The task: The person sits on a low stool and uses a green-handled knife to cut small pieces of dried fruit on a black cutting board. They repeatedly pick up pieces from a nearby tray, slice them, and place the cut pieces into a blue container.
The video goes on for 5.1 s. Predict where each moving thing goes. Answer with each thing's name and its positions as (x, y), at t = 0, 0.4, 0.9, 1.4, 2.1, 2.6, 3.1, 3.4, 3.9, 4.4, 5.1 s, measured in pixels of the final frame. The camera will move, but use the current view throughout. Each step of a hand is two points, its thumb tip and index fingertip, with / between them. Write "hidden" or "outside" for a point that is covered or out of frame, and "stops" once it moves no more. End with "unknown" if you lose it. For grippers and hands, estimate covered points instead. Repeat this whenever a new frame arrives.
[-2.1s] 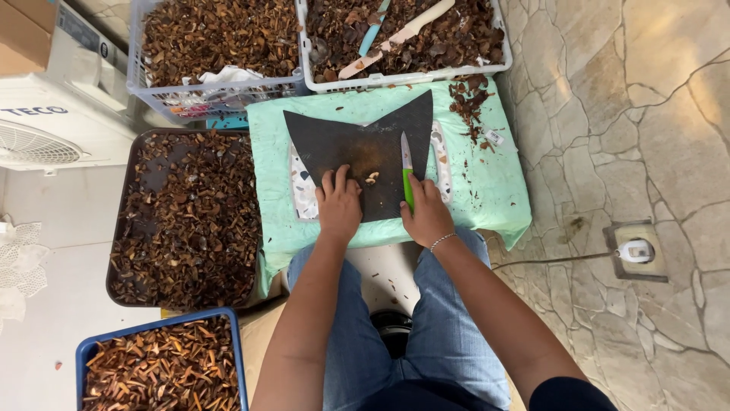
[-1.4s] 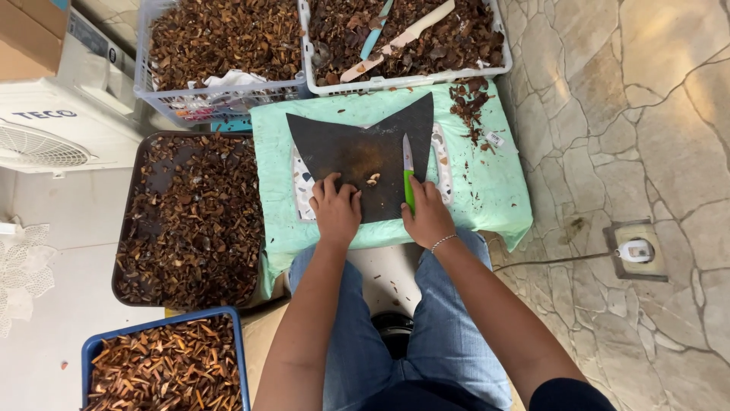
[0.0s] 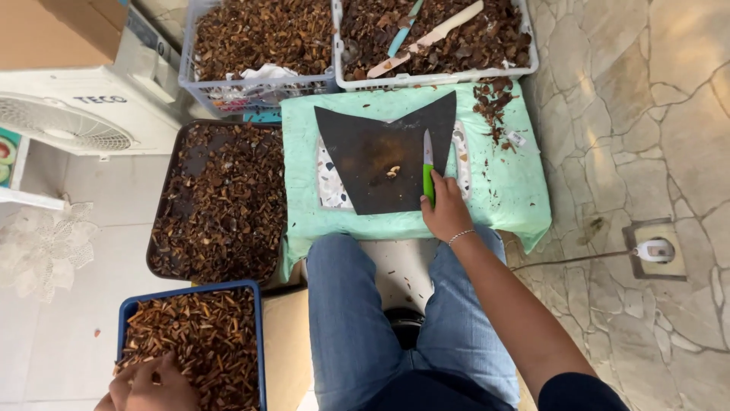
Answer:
green-handled knife: (428, 166) (428, 166) (428, 166) (431, 164) (406, 191) stops
pale dried fruit piece: (391, 174) (391, 174) (395, 173) (397, 175) (380, 185) (383, 182) stops
left hand: (169, 359)/(160, 368) (272, 269)/(271, 261) (395, 180)/(393, 171) (399, 175)/(396, 174) (372, 198)/(379, 193) (378, 202)/(383, 186) stops
right hand: (423, 197)/(432, 171) (424, 196)/(435, 171) (429, 195)/(437, 172) (426, 196)/(435, 171) (419, 206)/(415, 191) (412, 216)/(407, 197) (418, 212)/(411, 192) (416, 213)/(409, 192) (415, 213)/(407, 195) stops

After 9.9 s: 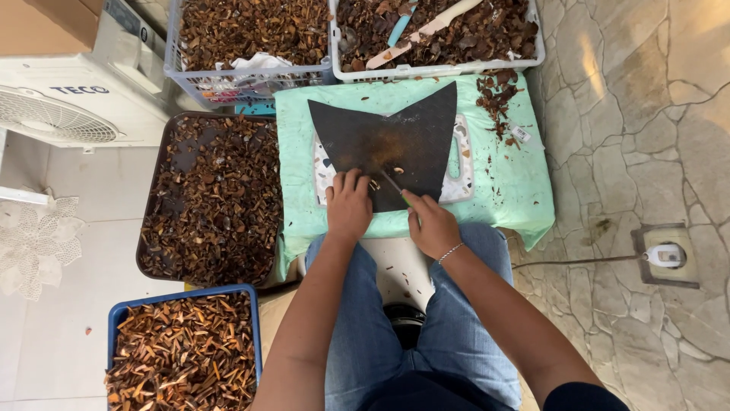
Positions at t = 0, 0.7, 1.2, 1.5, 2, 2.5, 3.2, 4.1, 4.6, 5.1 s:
green-handled knife: (403, 193) (430, 164) (435, 166) (434, 166) (434, 166) (434, 166) (434, 166) (418, 180) (414, 183) (411, 185)
left hand: (365, 196)/(368, 182) (366, 193)/(371, 190) (373, 189)/(376, 187) (372, 191)/(373, 192) (372, 191)/(368, 193) (282, 276)/(283, 271) (234, 309)/(228, 312) (389, 198)/(394, 181) stops
right hand: (412, 213)/(402, 193) (424, 196)/(435, 167) (425, 198)/(433, 170) (425, 198)/(433, 170) (426, 197)/(434, 170) (427, 199)/(434, 173) (422, 194)/(427, 177) (428, 199)/(426, 181) (422, 202)/(418, 184) (421, 204)/(415, 186)

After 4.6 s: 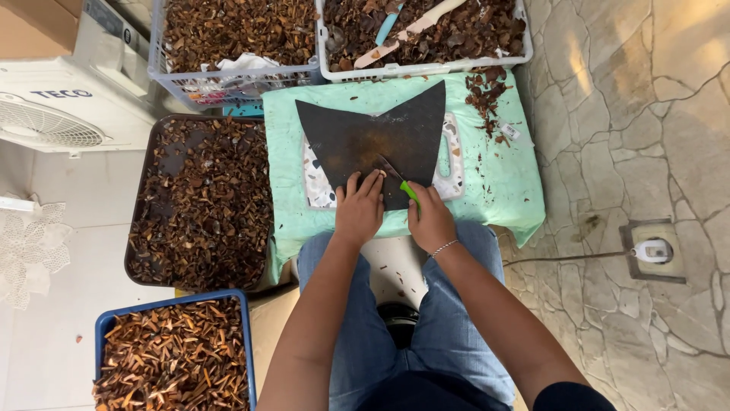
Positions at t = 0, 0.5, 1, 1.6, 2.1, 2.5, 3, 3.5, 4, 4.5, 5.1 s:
green-handled knife: (404, 183) (401, 185) (401, 185) (401, 186) (398, 184) (397, 179) (416, 157) (416, 157) (415, 157) (417, 157) (420, 161)
left hand: (379, 197)/(381, 177) (377, 197)/(381, 178) (378, 197)/(383, 179) (378, 196)/(383, 180) (378, 195)/(382, 181) (377, 195)/(382, 181) (371, 187)/(379, 169) (381, 178)/(381, 177) (359, 203)/(360, 205) (173, 395)/(168, 389) (163, 391)/(163, 387)
right hand: (413, 202)/(408, 183) (411, 204)/(405, 186) (411, 204)/(405, 185) (413, 208)/(405, 188) (410, 207)/(402, 186) (407, 199)/(400, 180) (425, 188)/(418, 163) (419, 184)/(428, 160) (418, 186)/(427, 161) (424, 186)/(430, 163) (419, 190)/(428, 167)

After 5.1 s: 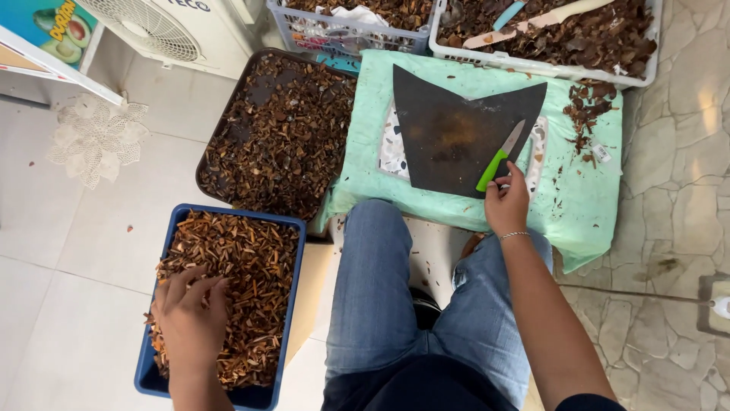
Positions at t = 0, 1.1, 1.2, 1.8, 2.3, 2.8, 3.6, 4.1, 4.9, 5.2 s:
green-handled knife: (502, 154) (504, 153) (504, 153) (504, 153) (504, 153) (504, 153) (504, 151) (504, 170) (469, 183) (470, 183)
dark brown dried fruit piece: hidden hidden hidden hidden hidden hidden (306, 100) (450, 151) (449, 160) (450, 159)
left hand: (220, 284)/(220, 281) (295, 170)/(294, 174) (294, 169)/(293, 175) (300, 151)/(300, 155) (297, 174)/(297, 168) (284, 137)/(280, 115) (300, 97)/(304, 94) (445, 158)/(454, 143) (442, 162)/(444, 160) (442, 162)/(444, 161)
right hand: (493, 181)/(508, 161) (507, 179)/(523, 161) (507, 178)/(522, 161) (506, 179)/(519, 162) (506, 181)/(520, 164) (505, 182)/(518, 164) (482, 177)/(490, 160) (495, 194)/(497, 181) (471, 203)/(470, 177) (473, 203)/(471, 175)

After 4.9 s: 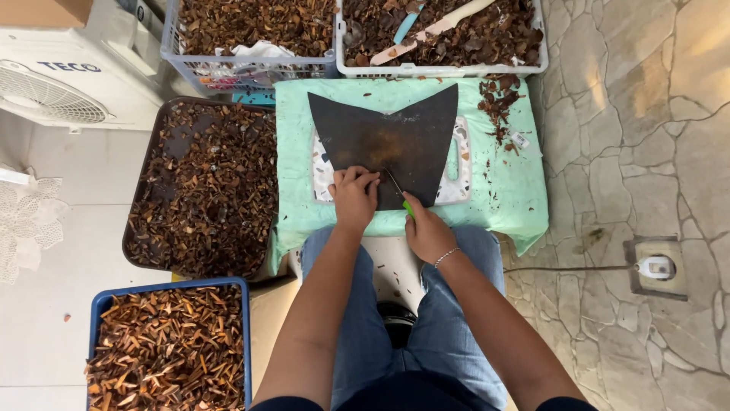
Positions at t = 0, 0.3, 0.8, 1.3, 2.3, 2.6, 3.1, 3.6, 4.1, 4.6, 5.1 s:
green-handled knife: (404, 199) (403, 199) (401, 196) (400, 192) (395, 191) (391, 187) (411, 191) (399, 193) (396, 193) (394, 190) (391, 186)
right hand: (409, 218)/(403, 192) (410, 219)/(403, 191) (409, 219)/(400, 191) (410, 220)/(401, 190) (405, 221)/(394, 190) (401, 220)/(390, 185) (415, 221)/(409, 187) (409, 224)/(400, 192) (405, 225)/(396, 192) (403, 224)/(395, 191) (399, 220)/(391, 186)

